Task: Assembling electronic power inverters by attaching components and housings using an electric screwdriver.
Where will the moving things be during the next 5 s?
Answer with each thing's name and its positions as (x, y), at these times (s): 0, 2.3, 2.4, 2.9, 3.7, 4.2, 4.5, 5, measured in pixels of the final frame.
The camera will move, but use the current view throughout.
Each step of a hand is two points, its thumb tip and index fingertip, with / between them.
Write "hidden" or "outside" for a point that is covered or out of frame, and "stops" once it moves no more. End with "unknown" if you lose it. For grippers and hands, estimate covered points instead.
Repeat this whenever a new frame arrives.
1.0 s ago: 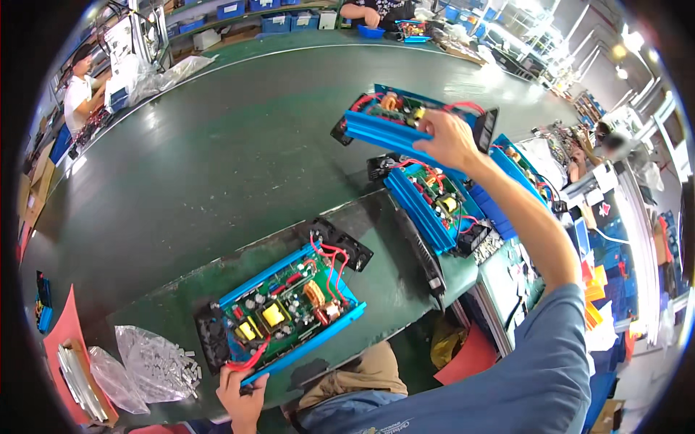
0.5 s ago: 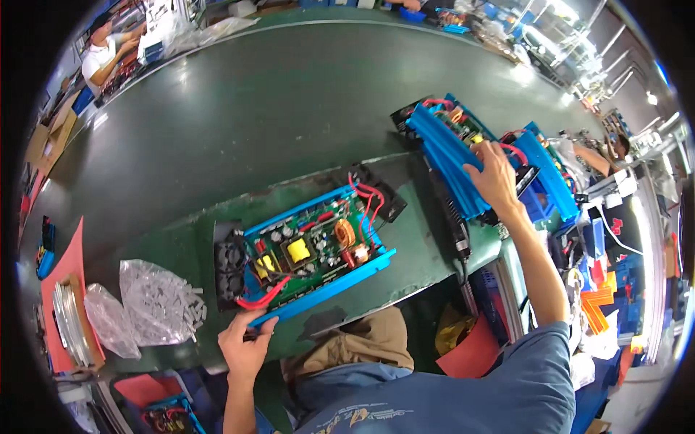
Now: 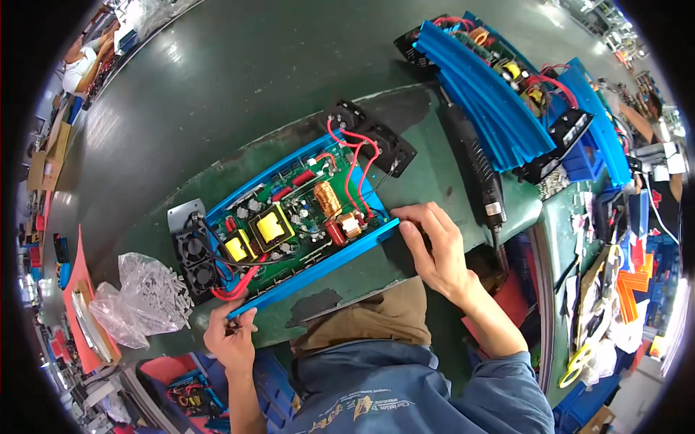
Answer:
open blue power inverter: (291, 220) (289, 216) (289, 219) (286, 227) (292, 218) (288, 218) (301, 206) (301, 206)
black electric screwdriver: (478, 168) (450, 273) (402, 300) (338, 329) (369, 337) (466, 280) (466, 256) (450, 271)
metal tweezers: (233, 325) (296, 303) (295, 297) (293, 297) (308, 304) (246, 337) (215, 329) (199, 299)
left hand: (249, 309)/(234, 304) (287, 288)/(285, 263) (287, 277)/(287, 260) (284, 279)/(282, 263) (294, 291)/(299, 269) (263, 311)/(247, 301) (233, 301)/(221, 299) (172, 286)/(168, 277)
right hand: (401, 226)/(397, 213) (430, 331)/(440, 306) (391, 359)/(393, 332) (355, 373)/(355, 332) (397, 332)/(357, 355) (482, 297)/(448, 292) (471, 275)/(448, 264) (452, 296)/(434, 282)

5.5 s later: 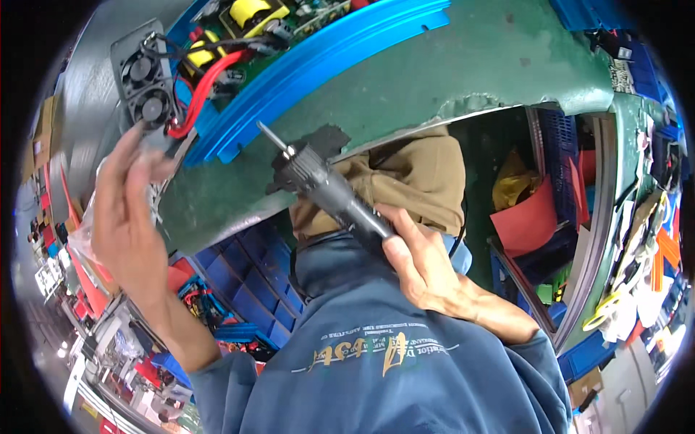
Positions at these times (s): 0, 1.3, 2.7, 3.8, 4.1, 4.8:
black electric screwdriver: (340, 199) (328, 233) (341, 234) (366, 196) (343, 196) (331, 205)
left hand: (126, 170)/(130, 151) (208, 138)/(202, 134) (223, 155)/(216, 104) (111, 174)/(114, 165) (140, 131)/(148, 105) (201, 103)/(206, 96)
right hand: (381, 245)/(370, 212) (370, 232)/(325, 258) (375, 247)/(340, 255) (407, 224)/(385, 208) (386, 230)/(373, 209) (382, 224)/(355, 208)

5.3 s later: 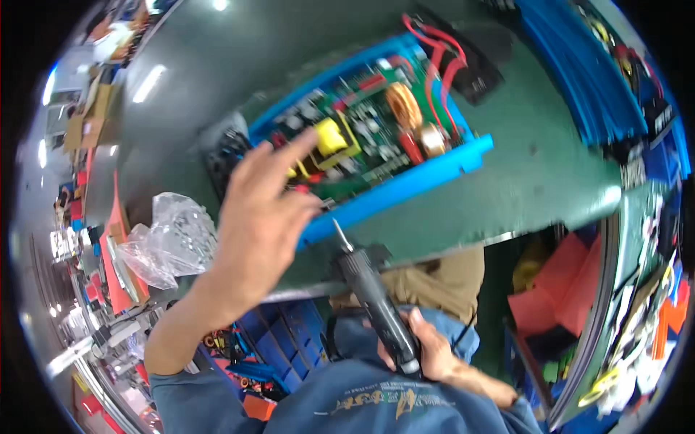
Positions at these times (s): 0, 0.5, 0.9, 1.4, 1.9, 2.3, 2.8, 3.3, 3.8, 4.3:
black electric screwdriver: (378, 307) (383, 304) (387, 306) (397, 298) (432, 287) (401, 285) (390, 284) (394, 287) (406, 296) (407, 297)
left hand: (301, 210)/(302, 204) (310, 219)/(307, 209) (299, 235)/(316, 218) (312, 230)/(320, 200) (202, 222)/(196, 216) (176, 225)/(176, 224) (280, 194)/(284, 179) (315, 191)/(314, 185) (332, 210)/(334, 196) (338, 240)/(341, 207)
right hand: (417, 305)/(367, 322) (422, 310)/(372, 326) (429, 308)/(373, 327) (433, 300)/(381, 319) (461, 304)/(432, 302) (428, 310)/(414, 290) (420, 312)/(405, 292) (426, 307)/(404, 295) (444, 303)/(396, 313) (451, 303)/(402, 311)

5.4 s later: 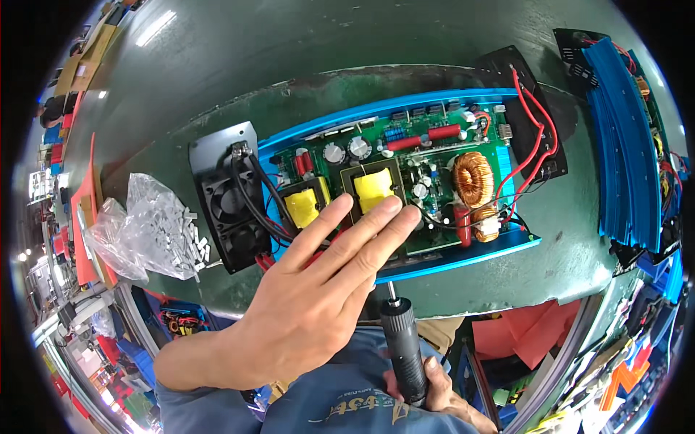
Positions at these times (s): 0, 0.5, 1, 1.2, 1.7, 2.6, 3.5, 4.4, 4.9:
open blue power inverter: (391, 182) (387, 167) (443, 153) (437, 167) (447, 172) (450, 183) stops
black electric screwdriver: (404, 349) (494, 330) (586, 258) (586, 258) (586, 258) (586, 258) (586, 258) (546, 284) (443, 326)
metal tweezers: (232, 255) (232, 255) (232, 255) (232, 255) (232, 255) (240, 266) (375, 297) (378, 255) (405, 225)
left hand: (355, 289)/(366, 261) (382, 89)/(321, 102) (403, 116)/(354, 169) (386, 167)/(380, 211) (421, 226)/(454, 242) (234, 270)/(221, 269) (382, 309)/(384, 274) (388, 252)/(383, 234) (422, 226)/(420, 201)
right hand: (434, 354)/(380, 352) (501, 359)/(473, 325) (569, 296)/(595, 280) (536, 316)/(543, 290) (591, 218)/(615, 166) (218, 207)/(211, 196) (470, 315)/(460, 301) (516, 322)/(554, 296) (422, 368)/(442, 334)

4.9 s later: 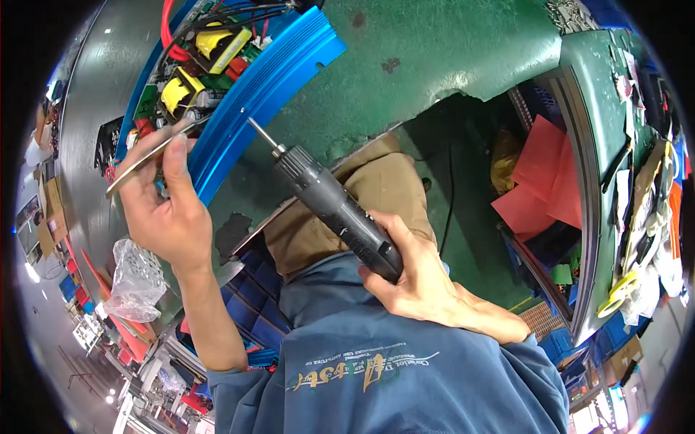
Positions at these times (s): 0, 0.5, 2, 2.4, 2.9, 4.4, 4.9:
black electric screwdriver: (339, 212) (341, 202) (334, 201) (330, 202) (327, 205) (369, 232) (361, 232)
metal tweezers: (154, 154) (154, 152) (145, 147) (142, 145) (143, 145) (246, 206) (233, 202)
left hand: (171, 142)/(154, 131) (171, 137)/(153, 126) (168, 133)/(150, 121) (166, 132)/(149, 118) (166, 128)/(149, 117) (227, 162)/(192, 148) (216, 162)/(186, 150)
right hand: (364, 274)/(362, 222) (357, 267)/(361, 209) (354, 265)/(361, 203) (351, 264)/(357, 201) (345, 263)/(345, 213) (431, 224)/(371, 269) (424, 225)/(367, 267)

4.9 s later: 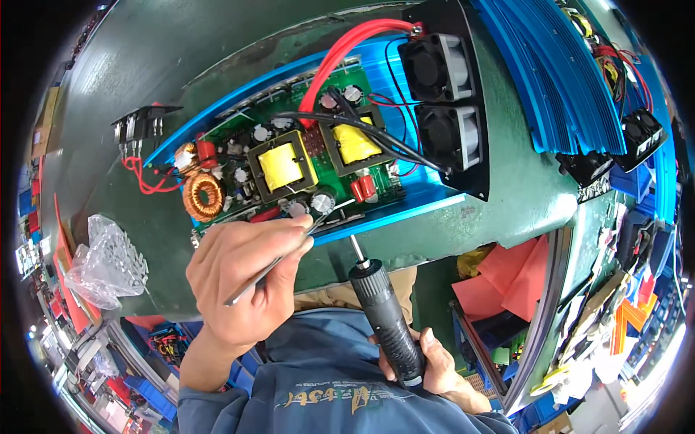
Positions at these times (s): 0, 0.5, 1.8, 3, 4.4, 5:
black electric screwdriver: (387, 320) (395, 322) (385, 314) (347, 291) (360, 309) (380, 322)
metal tweezers: (277, 260) (279, 273) (331, 308) (176, 259) stops
left hand: (302, 239)/(292, 228) (310, 245)/(297, 238) (306, 255)/(319, 221) (105, 246)/(102, 237) (275, 220)/(274, 209) unknown
right hand: (434, 325)/(366, 337) (437, 322)/(365, 343) (421, 325)/(368, 323) (386, 324)/(364, 301) (398, 323)/(352, 323) (414, 317)/(351, 352)

